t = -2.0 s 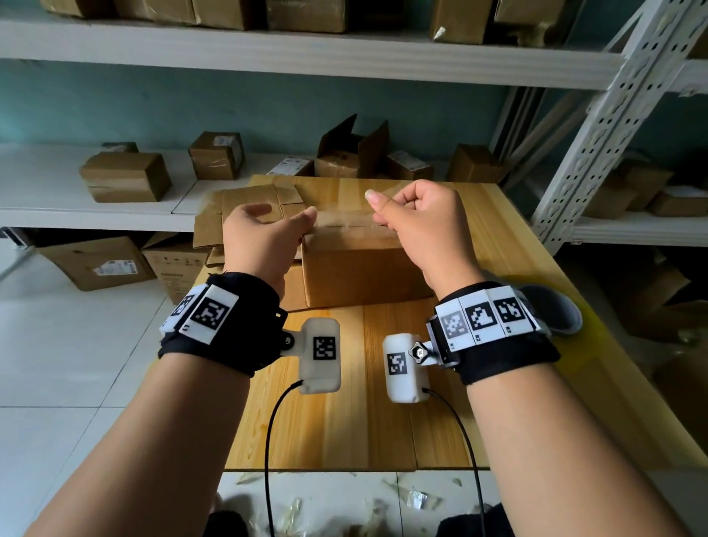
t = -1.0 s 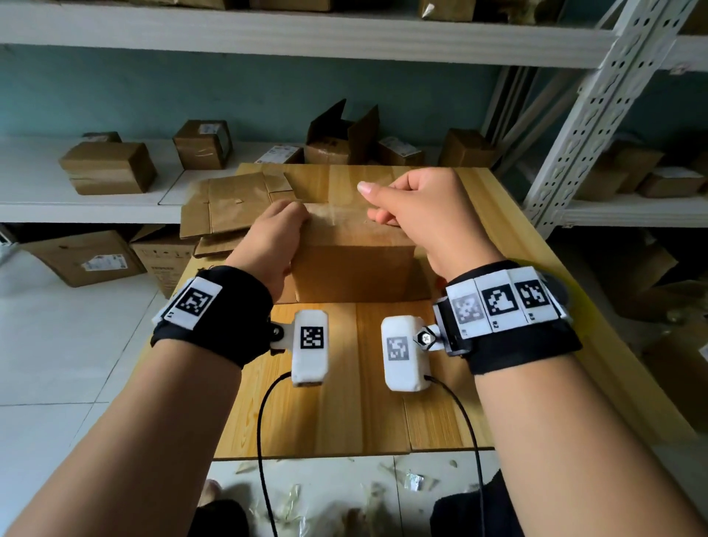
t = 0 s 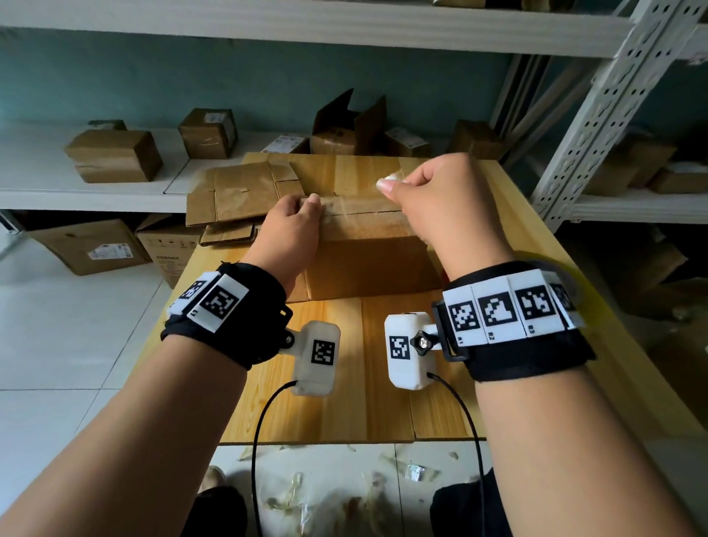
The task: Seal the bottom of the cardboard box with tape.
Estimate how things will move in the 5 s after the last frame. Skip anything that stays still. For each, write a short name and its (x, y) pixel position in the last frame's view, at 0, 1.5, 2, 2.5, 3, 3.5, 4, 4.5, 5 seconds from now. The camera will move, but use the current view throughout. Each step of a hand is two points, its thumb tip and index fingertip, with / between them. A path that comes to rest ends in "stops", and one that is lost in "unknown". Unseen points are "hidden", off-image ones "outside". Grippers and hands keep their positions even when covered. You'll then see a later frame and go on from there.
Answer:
brown cardboard box: (363, 249) (350, 254) (345, 255) (357, 261) (414, 355) stops
orange tape dispenser with tape roll: (546, 285) (546, 285) (546, 285) (546, 285) (546, 285) (500, 301) (483, 297) (513, 297) (495, 321)
left hand: (312, 187)/(314, 195) (320, 180)/(321, 209) (300, 192)/(314, 210) (360, 205)/(272, 200) (331, 227)/(353, 242) (412, 258)/(426, 263) (406, 269)/(411, 272) (409, 239)/(423, 266) (413, 263)/(427, 263)
right hand: (385, 175)/(399, 204) (353, 187)/(406, 190) (387, 200)/(396, 190) (424, 151)/(428, 175) (502, 174)/(496, 182) (473, 280)/(508, 273) (459, 293)/(495, 265) (496, 286)/(511, 249) (482, 311)/(483, 260)

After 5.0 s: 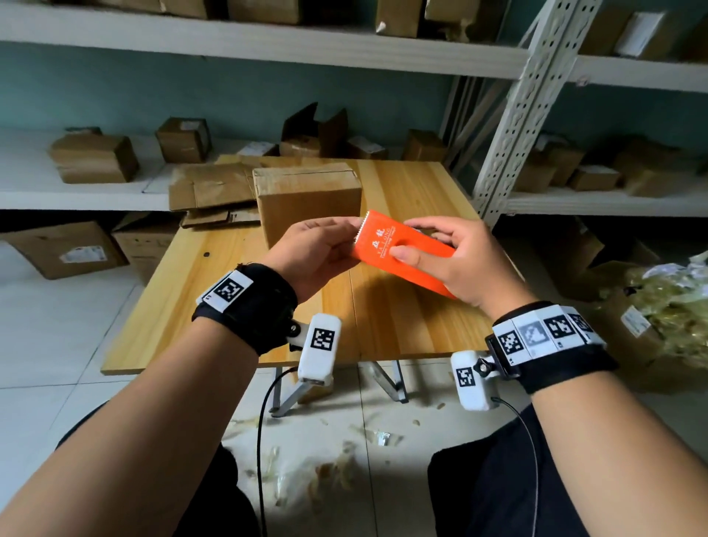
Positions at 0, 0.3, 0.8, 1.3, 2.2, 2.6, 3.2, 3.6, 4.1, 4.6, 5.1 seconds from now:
brown cardboard box: (309, 199) (309, 199) (309, 199) (309, 199) (309, 199) (309, 199) (309, 199) (309, 199) (309, 199) (290, 190) (282, 193)
orange tape dispenser with tape roll: (405, 252) (393, 251) (389, 255) (430, 272) (432, 257) (421, 253) (430, 263) (409, 249) stops
strip of clear tape: hidden hidden hidden (331, 235) (361, 239) (378, 254) (351, 244) (326, 218) (326, 195) (293, 181) (295, 174)
left hand: (355, 226)/(367, 227) (346, 230)/(360, 231) (339, 226)/(347, 232) (295, 209)/(292, 209) (327, 234)/(322, 224) (377, 274)/(372, 263) (343, 224)/(334, 237) (294, 197)/(285, 203) (270, 180)/(271, 177) (240, 167)/(232, 170) (239, 162)/(233, 168)
right hand: (396, 247)/(405, 220) (384, 246)/(392, 220) (378, 252)/(382, 234) (423, 274)/(424, 246) (423, 246)/(436, 224) (410, 241)/(429, 215) (398, 204)/(404, 197) (373, 244)/(370, 235) (383, 179)/(390, 189) (344, 195)/(352, 194) (347, 169)/(353, 170)

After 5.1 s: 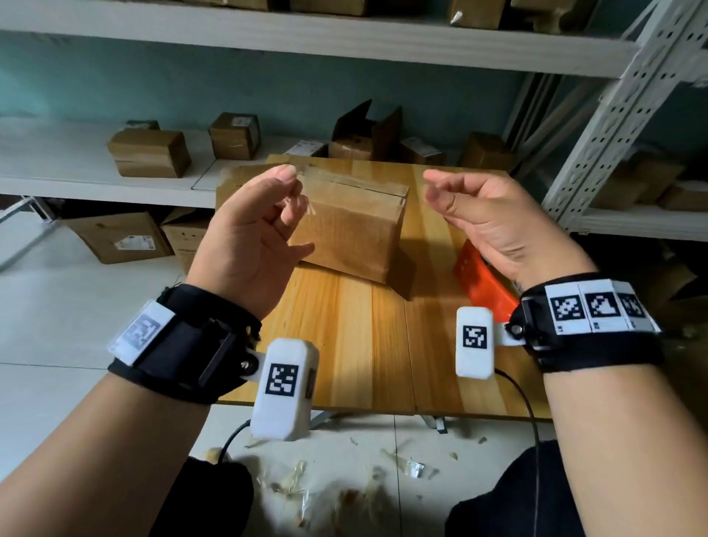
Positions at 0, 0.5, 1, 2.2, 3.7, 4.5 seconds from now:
brown cardboard box: (348, 225) (360, 235) (381, 250) stops
strip of clear tape: (360, 194) (367, 198) (391, 202) (376, 206) (394, 211) (384, 209)
left hand: (296, 179)/(289, 186) (312, 178)/(304, 181) (327, 179)/(322, 184) (295, 187)/(293, 185) (314, 192)/(308, 196) (302, 190)/(296, 198)
right hand: (424, 191)/(426, 189) (438, 196)/(431, 199) (467, 215)/(447, 220) (461, 217)/(466, 216) (490, 204)/(492, 204) (476, 204)/(476, 202)

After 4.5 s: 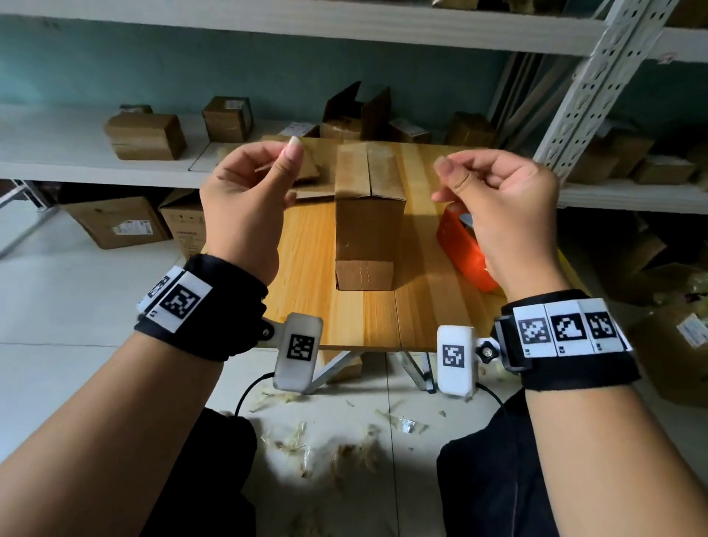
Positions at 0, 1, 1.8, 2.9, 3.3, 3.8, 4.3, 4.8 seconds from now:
strip of clear tape: (368, 168) (376, 191) (369, 187) (367, 197) (368, 208) (366, 221) (369, 225) (368, 227)
left hand: (299, 152)/(293, 160) (314, 175)/(309, 180) (311, 177)/(306, 180) (310, 187)/(308, 188) (317, 199)/(313, 203) (321, 215)/(319, 221) (329, 221)/(326, 234) (334, 232)/(335, 239)
right hand: (445, 162)/(447, 162) (435, 183)/(437, 199) (427, 184)/(436, 190) (424, 188)/(433, 200) (420, 200)/(428, 208) (412, 214)/(419, 218) (410, 224)/(417, 229) (402, 233)/(404, 236)

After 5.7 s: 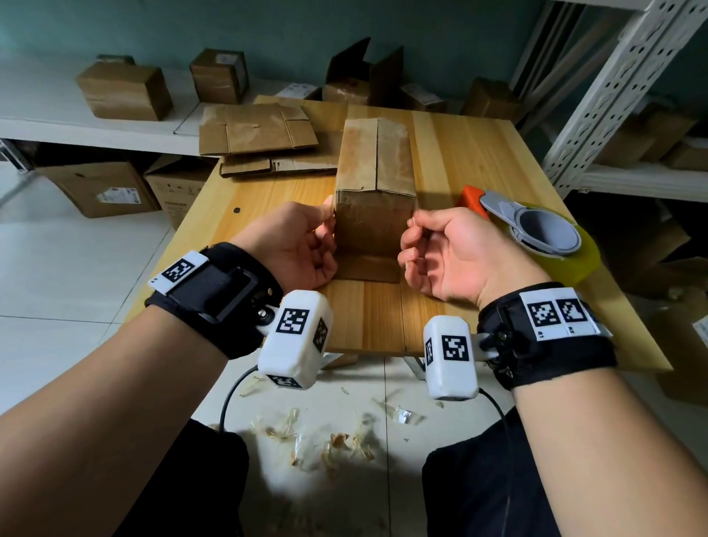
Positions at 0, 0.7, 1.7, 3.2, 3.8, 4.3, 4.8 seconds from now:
strip of clear tape: (374, 208) (367, 205) (369, 190) (380, 199) (380, 192) stops
left hand: (332, 213)/(332, 221) (324, 214)/(327, 224) (334, 190)/(327, 212) (335, 174)/(333, 212) (315, 153)/(315, 214) (335, 155)/(330, 226) (336, 167)/(326, 214)
right hand: (410, 218)/(412, 224) (401, 221)/(408, 225) (401, 215)/(395, 216) (424, 164)/(414, 210) (452, 161)/(434, 216) (430, 169)/(423, 232) (427, 183)/(432, 227)

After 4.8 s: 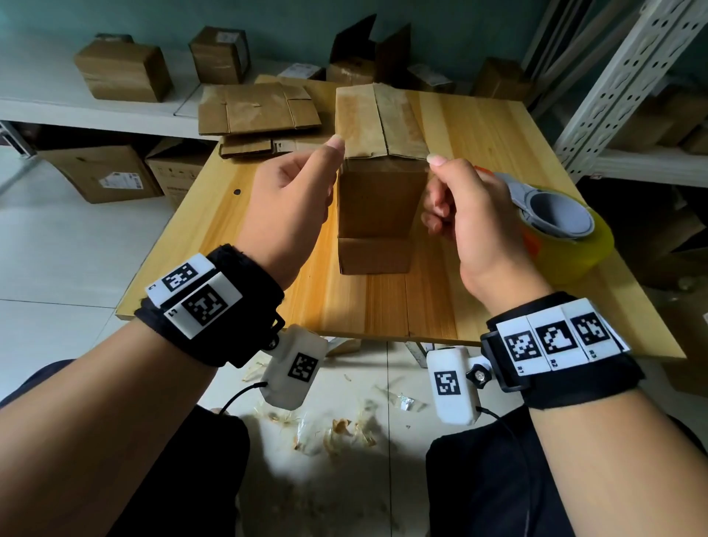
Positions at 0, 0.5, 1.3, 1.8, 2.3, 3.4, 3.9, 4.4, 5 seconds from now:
left hand: (338, 142)/(328, 192) (341, 142)/(334, 186) (343, 151)/(335, 192) (339, 145)/(331, 185) (339, 137)/(355, 189) (346, 192)/(341, 190) (352, 141)/(356, 188) (355, 157)/(360, 175) (362, 153)/(358, 180)
right hand: (434, 161)/(438, 207) (436, 162)/(444, 203) (437, 164)/(439, 201) (436, 164)/(427, 198) (439, 159)/(417, 191) (430, 175)/(423, 180) (423, 152)/(415, 184) (425, 165)/(418, 180) (429, 169)/(423, 179)

